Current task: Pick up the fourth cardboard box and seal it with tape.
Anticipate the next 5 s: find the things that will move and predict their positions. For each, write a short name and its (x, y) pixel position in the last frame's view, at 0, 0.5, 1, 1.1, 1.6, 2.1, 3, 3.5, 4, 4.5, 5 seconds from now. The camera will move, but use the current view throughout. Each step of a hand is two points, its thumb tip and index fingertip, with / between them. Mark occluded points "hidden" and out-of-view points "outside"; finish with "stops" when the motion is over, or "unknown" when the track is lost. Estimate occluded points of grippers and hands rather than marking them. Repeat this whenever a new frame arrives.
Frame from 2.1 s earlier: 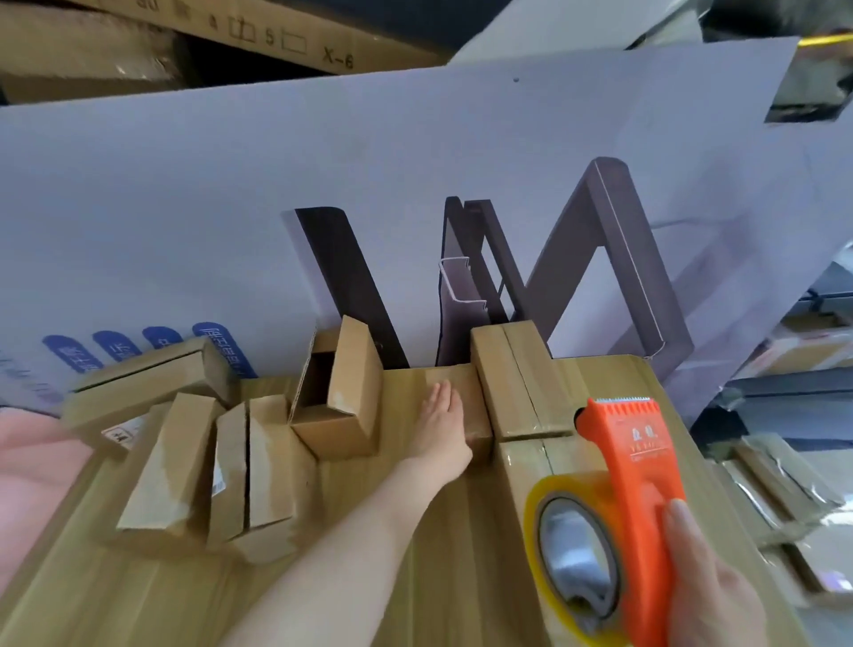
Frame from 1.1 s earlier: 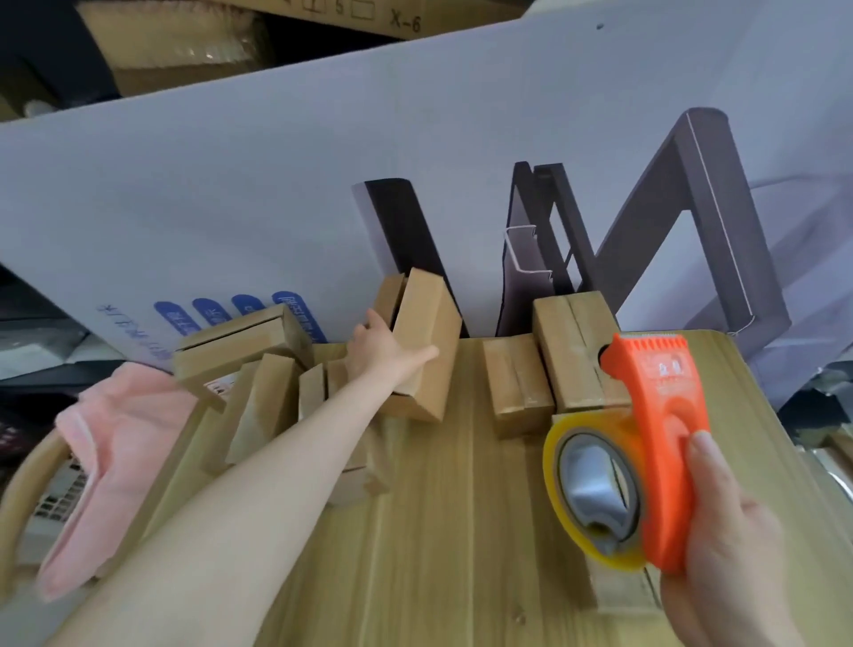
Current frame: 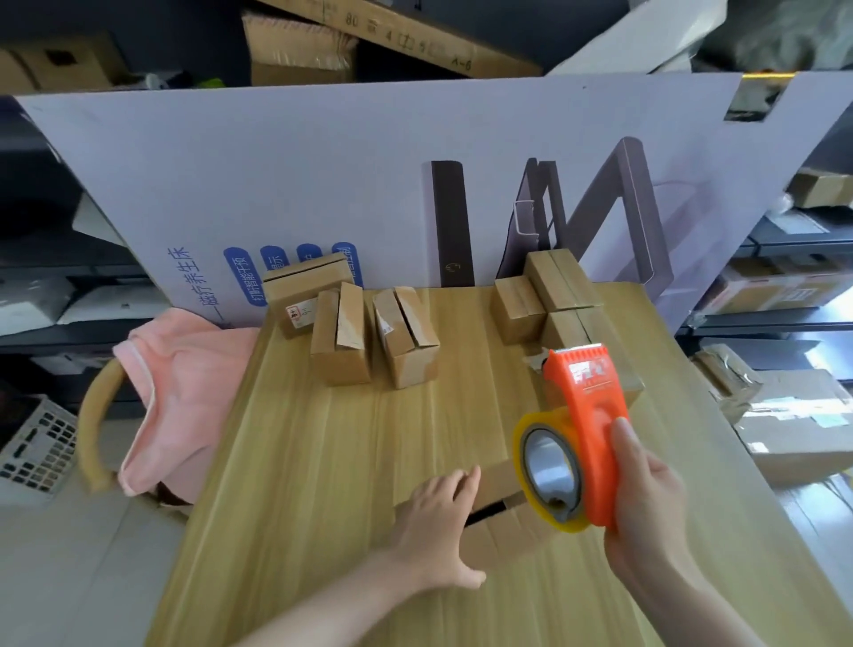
orange tape dispenser with tape roll: (580, 438) (638, 491) (607, 503) (605, 503) (608, 497) (584, 497) (541, 508) (528, 511) (518, 522) (512, 528) (514, 530)
plain brown cardboard box: (482, 520) (527, 537) (523, 544) (524, 545) (515, 555) (515, 555) (515, 555) (515, 555) (515, 555) (513, 566) (517, 570)
left hand: (486, 573)/(477, 462) (527, 560)/(518, 485) (520, 543)/(514, 498) (523, 538)/(518, 491) (527, 431)/(540, 446) (492, 457)/(505, 456) (423, 505)/(428, 521) (417, 526)/(425, 547) (422, 550)/(427, 556) (424, 542)/(418, 549) (435, 498)/(454, 505)
right hand: (612, 419)/(596, 460) (657, 467)/(654, 509) (623, 482)/(620, 520) (618, 483)/(616, 519) (618, 480)/(621, 505) (590, 480)/(599, 501) (533, 493)/(562, 503) (517, 499)/(545, 497) (508, 509)/(542, 507) (498, 515)/(533, 510) (502, 515)/(535, 510)

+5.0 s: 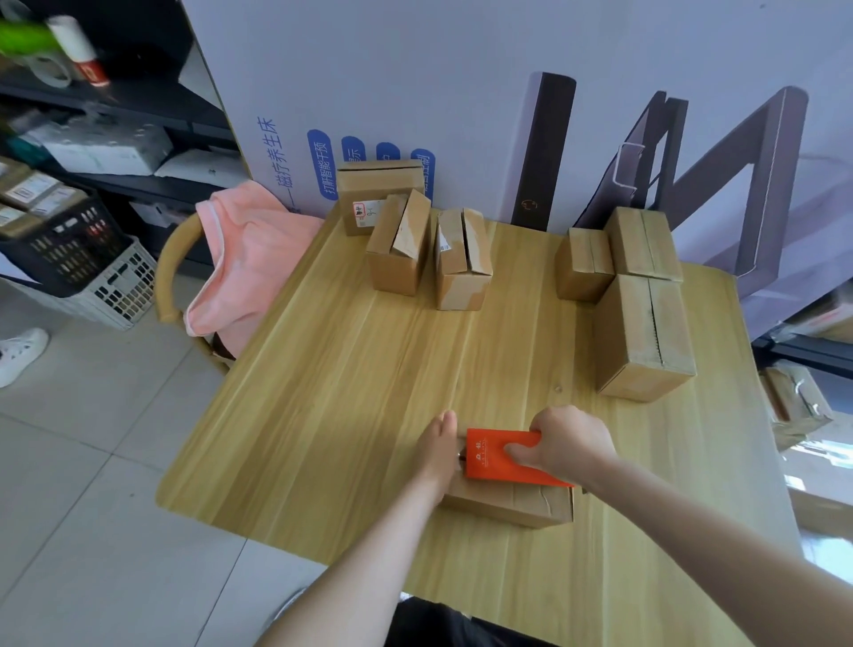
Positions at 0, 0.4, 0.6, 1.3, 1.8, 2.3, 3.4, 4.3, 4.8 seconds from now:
orange tape dispenser with tape roll: (514, 458) (523, 462) (549, 469) (634, 512) (623, 498) (609, 510) (641, 458) (634, 478) (644, 524)
plain brown cardboard box: (507, 491) (513, 490) (515, 490) (528, 480) (526, 475) (520, 472) (506, 481) stops
left hand: (448, 410)/(465, 421) (455, 410)/(468, 434) (454, 409)/(466, 430) (456, 408)/(455, 430) (563, 455)/(539, 459) (559, 452)/(535, 456) (606, 403)/(599, 406) (543, 402)/(552, 399) (511, 389)/(515, 391)
right hand: (507, 441)/(541, 448) (520, 445)/(553, 457) (547, 453)/(580, 466) (634, 498)/(657, 513) (616, 473)/(646, 478) (604, 486)/(629, 509) (658, 450)/(651, 461) (650, 479)/(652, 496) (655, 508)/(675, 546)

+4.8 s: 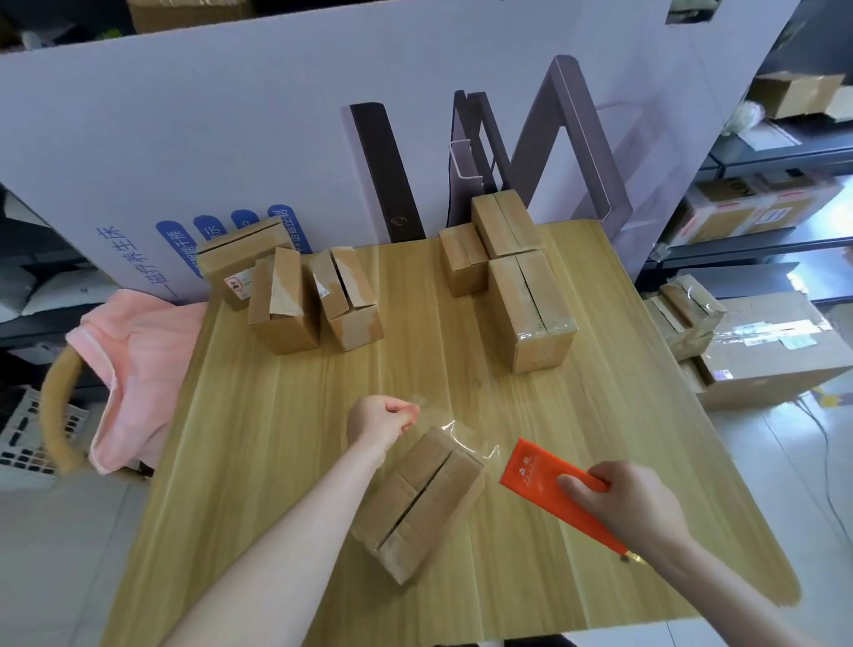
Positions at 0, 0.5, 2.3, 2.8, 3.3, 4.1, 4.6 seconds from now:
orange tape dispenser with tape roll: (560, 494) (527, 488) (509, 441) (510, 443) (513, 445) (509, 446) (484, 440)
plain brown cardboard box: (420, 502) (427, 504) (479, 504) (483, 509) (481, 506) (473, 505) (465, 505)
left hand: (415, 410)/(418, 413) (416, 422)/(414, 425) (414, 462)/(411, 427) (446, 443)/(455, 426) (426, 451)/(423, 434) (408, 466)/(401, 467) (404, 485)/(394, 475)
right hand: (563, 475)/(591, 503) (533, 468)/(558, 493) (521, 408)/(524, 451) (522, 417)/(528, 463) (528, 420)/(539, 467) (521, 421)/(528, 463) (495, 419)/(500, 458)

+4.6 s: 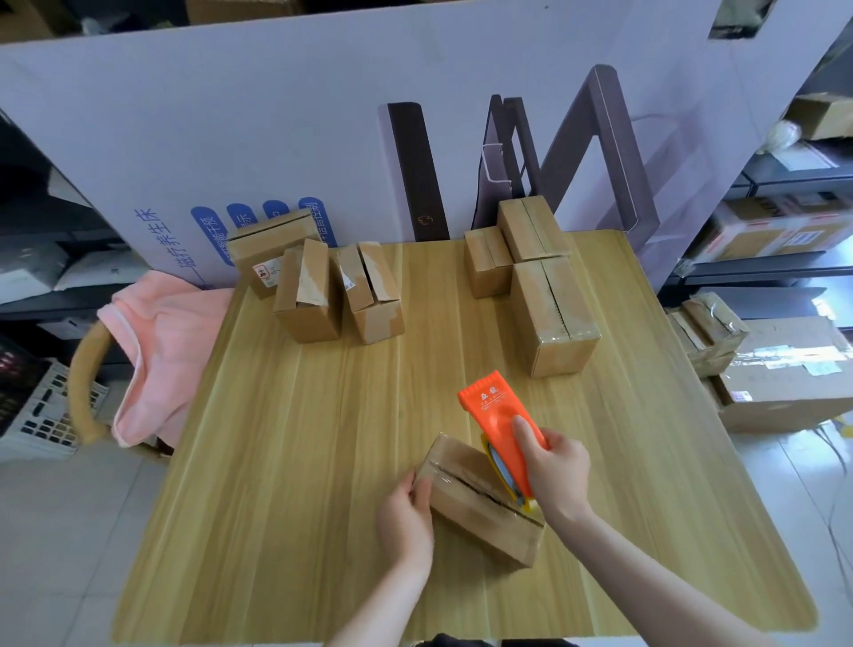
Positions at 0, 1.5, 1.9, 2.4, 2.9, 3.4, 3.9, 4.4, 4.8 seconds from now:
orange tape dispenser with tape roll: (504, 438) (483, 445) (565, 508) (564, 518) (527, 498) (518, 462) (534, 430) (514, 454) (514, 452)
plain brown cardboard box: (481, 500) (431, 526) (431, 526) (431, 526) (431, 520) (434, 523) (485, 511) (490, 514) (494, 517)
left hand: (421, 477)/(410, 467) (429, 398)/(442, 397) (398, 402)/(405, 403) (416, 432)/(423, 436) (411, 427)/(405, 418) (418, 439)/(431, 459) (412, 469)/(428, 477) (439, 472)/(444, 453) (451, 460)/(452, 428)
right hand: (517, 417)/(519, 457) (495, 435)/(511, 458) (575, 500)/(589, 522) (564, 498)/(589, 525) (530, 478)/(560, 503) (510, 437)/(526, 447) (545, 408)/(561, 450) (529, 429)/(538, 474) (531, 427)/(531, 467)

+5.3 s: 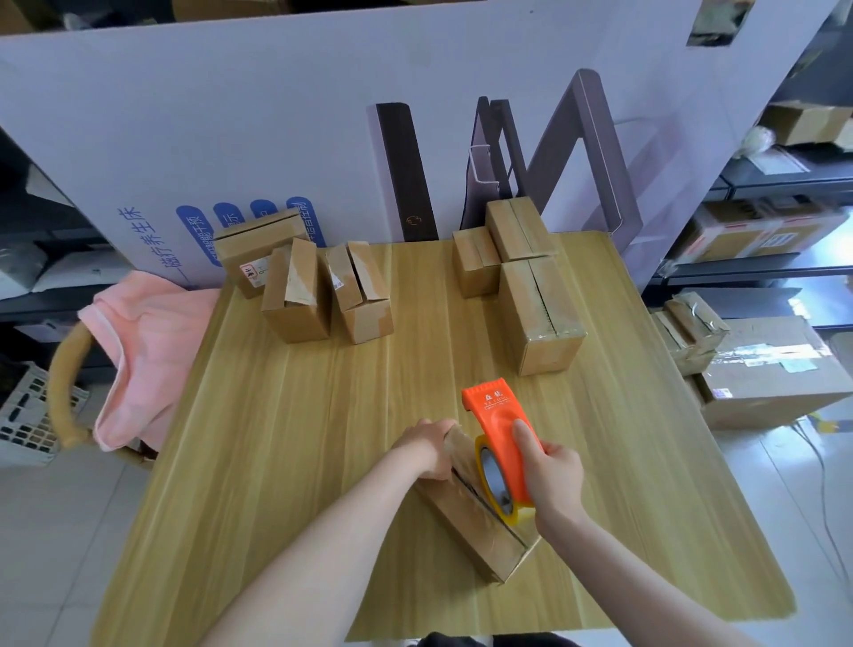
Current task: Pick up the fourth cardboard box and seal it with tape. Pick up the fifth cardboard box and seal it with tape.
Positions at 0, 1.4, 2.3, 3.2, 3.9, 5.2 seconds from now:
orange tape dispenser with tape roll: (501, 447) (512, 449) (517, 454) (549, 439) (563, 390) (511, 363)
plain brown cardboard box: (480, 510) (475, 507) (481, 486) (464, 410) (466, 350) (478, 308)
left hand: (446, 470)/(456, 436) (413, 485)/(404, 470) (457, 462)/(434, 433) (454, 405)/(436, 407) (448, 378)/(426, 384) (385, 278)/(332, 274)
right hand: (516, 421)/(518, 461) (532, 424)/(524, 463) (540, 428)/(530, 467) (575, 421)/(563, 461) (591, 372)/(578, 404) (531, 347)/(519, 379)

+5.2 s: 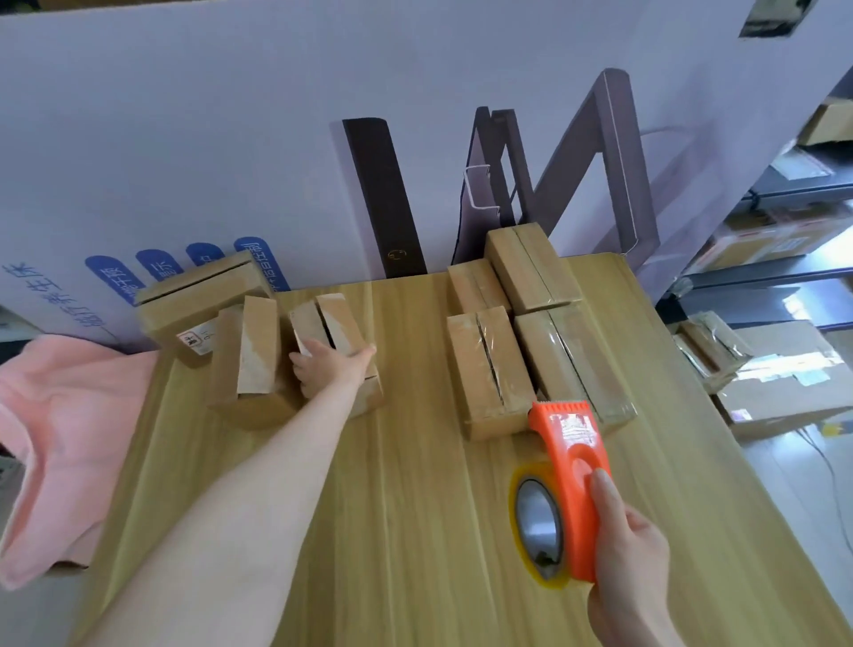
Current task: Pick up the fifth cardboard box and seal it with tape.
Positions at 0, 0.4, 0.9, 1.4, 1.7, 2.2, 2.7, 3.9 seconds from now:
orange tape dispenser with tape roll: (562, 492) (534, 569) (555, 585) (579, 646) outside outside outside outside
cardboard box with torn flap and white label: (335, 350) (353, 365) (445, 637) outside outside outside outside outside
left hand: (369, 346)/(300, 343) (387, 407)/(322, 354) outside/(444, 567) (438, 539)/(455, 554) (475, 581)/(464, 593) (331, 568)/(337, 571) (325, 613)/(325, 635) (390, 599)/(385, 551)
right hand: (589, 470)/(576, 517) (566, 546)/(543, 583) (585, 556)/(576, 613) (600, 611)/outside outside outside outside (538, 630)/(577, 631)

